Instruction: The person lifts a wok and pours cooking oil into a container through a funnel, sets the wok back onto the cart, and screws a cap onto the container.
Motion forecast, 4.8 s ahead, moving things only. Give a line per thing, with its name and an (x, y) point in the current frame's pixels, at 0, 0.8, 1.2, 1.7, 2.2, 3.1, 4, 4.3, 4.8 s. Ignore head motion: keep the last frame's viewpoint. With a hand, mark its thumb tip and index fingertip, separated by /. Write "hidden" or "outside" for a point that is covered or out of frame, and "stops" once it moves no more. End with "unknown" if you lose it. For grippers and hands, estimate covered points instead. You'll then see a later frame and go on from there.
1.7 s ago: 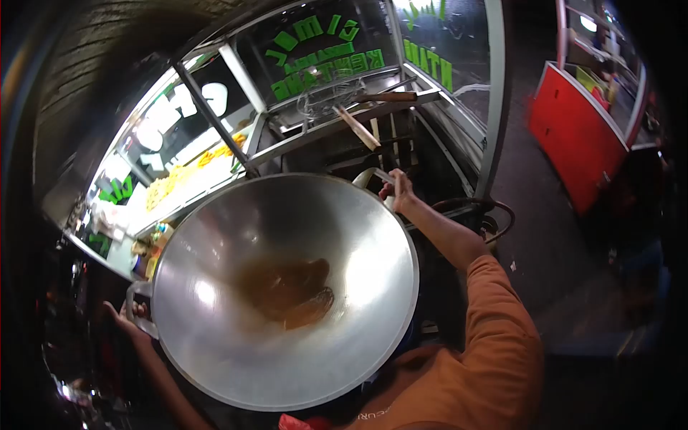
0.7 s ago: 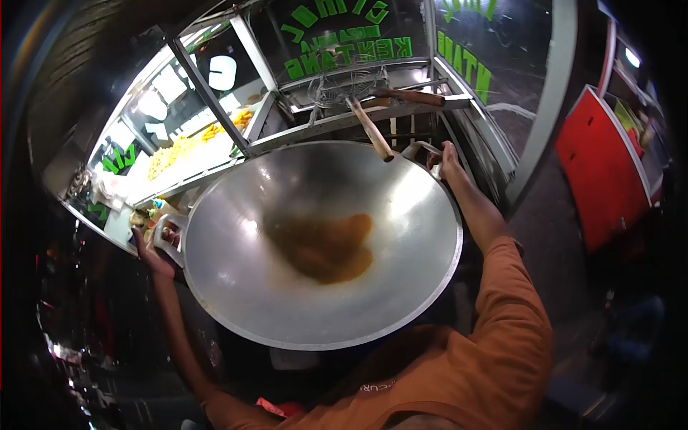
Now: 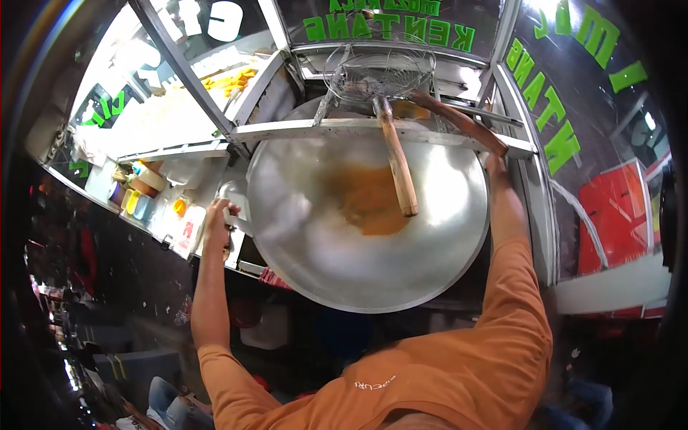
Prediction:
large metal wok: (368, 210) (373, 197) stops
pair of wire skimmers with wooden handles: (384, 105) (384, 105) (384, 105) (389, 100) (383, 96) (246, 161) (216, 219) (219, 231) (215, 233)
metal ladle: (468, 109) (468, 109) (468, 109) (468, 109) (430, 105) (391, 91) (410, 82) (417, 109) (421, 111)
left hand: (226, 200)/(229, 202) (250, 191)/(253, 194) (331, 187)/(329, 178) (402, 164)/(413, 160) (383, 153)/(413, 156) (253, 312)/(290, 285) (241, 360)/(264, 327) (244, 364)/(269, 334) (244, 367)/(263, 334)
right hand: (493, 139)/(487, 139) (490, 141)/(489, 142) (493, 186)/(494, 183) (472, 159)/(484, 153) (473, 117)/(488, 114) (449, 133)/(447, 128) (469, 117)/(471, 115) (489, 152)/(486, 147) (485, 132)/(485, 128)

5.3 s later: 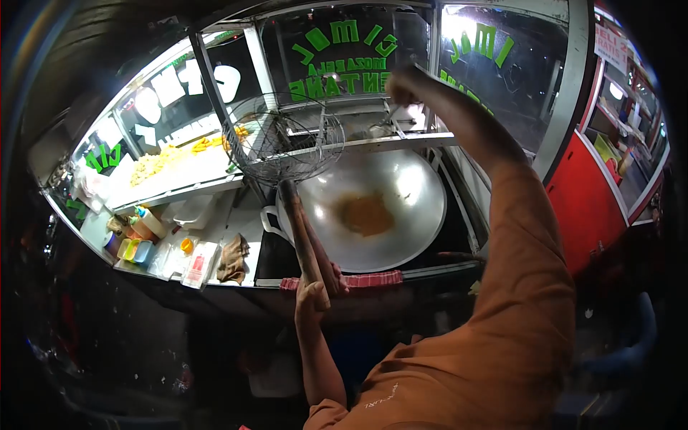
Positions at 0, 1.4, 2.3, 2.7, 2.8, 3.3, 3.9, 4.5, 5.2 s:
pair of wire skimmers with wooden handles: (288, 190) (273, 232) (350, 222) (356, 222) (359, 223) (363, 210) stops
metal ladle: (383, 124) (392, 166) (387, 215) (396, 223) stops
left hand: (318, 286)/(331, 265) (301, 349)/(316, 310) (351, 253)/(367, 247) (364, 250)/(365, 251) (358, 254)/(352, 252) (275, 364)/(283, 353) (348, 395)/(348, 402) (368, 388)/(366, 394) (296, 420)/(299, 423)
right hand: (408, 109)/(412, 108) (460, 205)/(449, 191) (422, 222)/(418, 211) (406, 239)/(401, 230) (394, 252)/(387, 243) (355, 350)/(346, 343) (453, 329)/(459, 330) (440, 326)/(444, 323) (284, 340)/(276, 334)

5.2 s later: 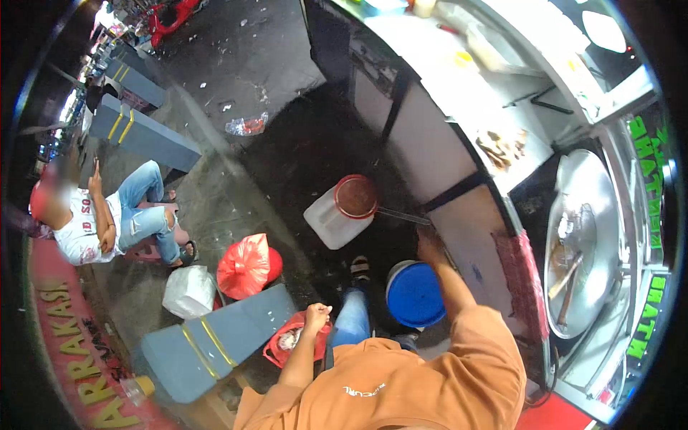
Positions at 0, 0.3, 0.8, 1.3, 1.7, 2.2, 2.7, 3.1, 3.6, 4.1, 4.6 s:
fine mesh strainer: (358, 197) (358, 197) (352, 196) (448, 201) (569, 240) (558, 258) stops
left hand: (331, 308)/(328, 312) (314, 288)/(317, 296) (323, 284)/(318, 293) (350, 317)/(345, 320) (393, 317)/(385, 318) (365, 324)/(361, 326) (492, 366)/(504, 372) (418, 321)/(410, 329) (392, 332)/(386, 330) (350, 324)/(345, 326) (315, 278)/(317, 282)
right hand: (421, 242)/(423, 229) (406, 219)/(409, 211) (381, 233)/(384, 235) (479, 353)/(481, 329) (564, 341)/(557, 337) (543, 344)/(541, 335) (493, 367)/(503, 353) (465, 377)/(467, 377) (460, 379)/(464, 377) (470, 332)/(475, 330) (389, 256)/(394, 258)

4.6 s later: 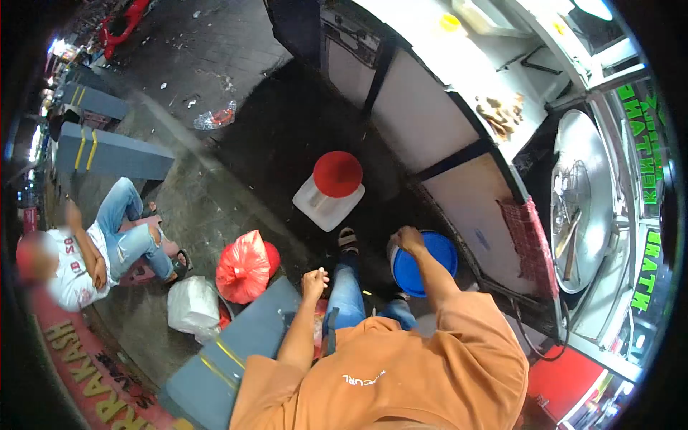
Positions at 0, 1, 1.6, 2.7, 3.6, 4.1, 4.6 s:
red plastic funnel: (338, 174) (337, 178) (414, 175) (584, 238) stops
brown rag: (500, 115) (500, 115) (500, 115) (500, 115) (506, 110) (544, 94) (514, 75)
left hand: (322, 269)/(324, 272) (313, 255)/(314, 255) (337, 267)/(337, 267) (404, 304)/(397, 300) (325, 254)/(324, 256) (302, 227)/(302, 229) (320, 224)/(318, 224)
right hand: (394, 233)/(399, 234) (356, 176)/(358, 180) (474, 221)/(473, 213) (540, 321)/(536, 321) (498, 107)/(520, 98) (546, 91)/(546, 91) (510, 88)/(513, 83)

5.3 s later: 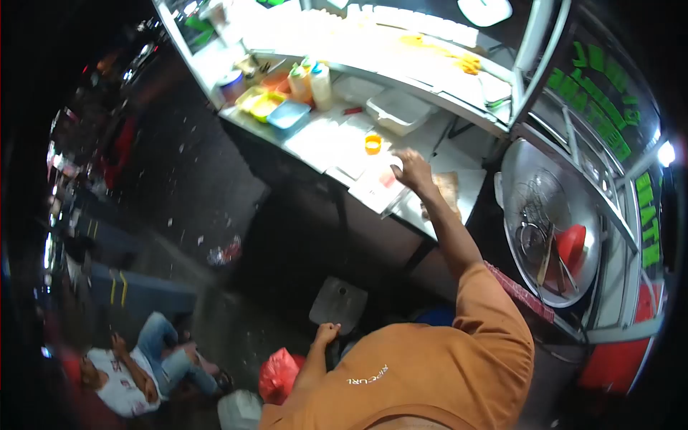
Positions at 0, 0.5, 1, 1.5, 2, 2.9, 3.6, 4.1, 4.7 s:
yellow screw cap: (373, 143) (362, 144) (371, 305) (374, 277) (369, 274) (345, 266) (312, 318) (294, 336) (276, 352)
left hand: (339, 324)/(337, 331) (326, 359)/(329, 363) (311, 346)/(313, 349) (304, 336)/(303, 336) (273, 311)/(274, 319) (288, 158)/(292, 147) (285, 164)/(291, 147) (284, 166)/(290, 148) (291, 167)/(298, 149)
right hand: (395, 168)/(396, 155) (362, 151)/(359, 136) (365, 306)/(375, 293) (368, 279)/(375, 269) (363, 277)/(373, 270) (339, 263)/(354, 266) (307, 315)/(319, 324) (291, 337)/(300, 344) (276, 349)/(283, 354)

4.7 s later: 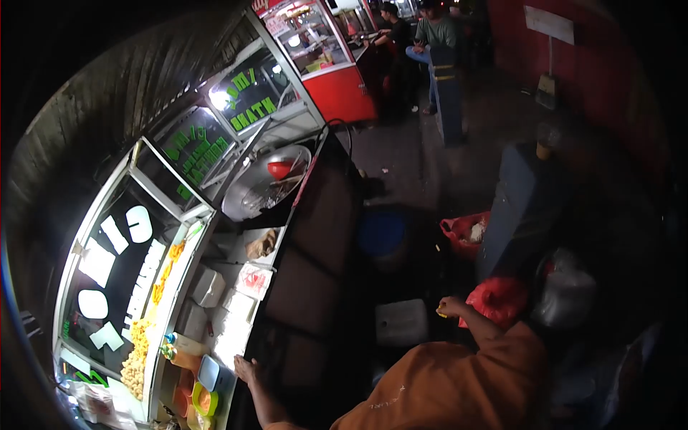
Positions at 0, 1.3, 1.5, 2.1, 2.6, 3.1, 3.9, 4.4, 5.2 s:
yellow screw cap: (442, 312) (401, 324) (386, 324) (374, 320) (375, 320) (371, 319) (376, 322) (373, 319) (356, 310)
left hand: (253, 360)/(237, 355) (242, 334)/(229, 333) (241, 332)/(231, 331) (243, 333)/(233, 336) stops
right hand: (436, 312)/(441, 306) (401, 327)/(400, 318) (385, 328)/(387, 319) (375, 322)/(374, 321) (376, 323)/(375, 322) (368, 320)/(373, 315) (379, 321)/(382, 316) (374, 321)/(374, 316) (346, 325)/(346, 314)

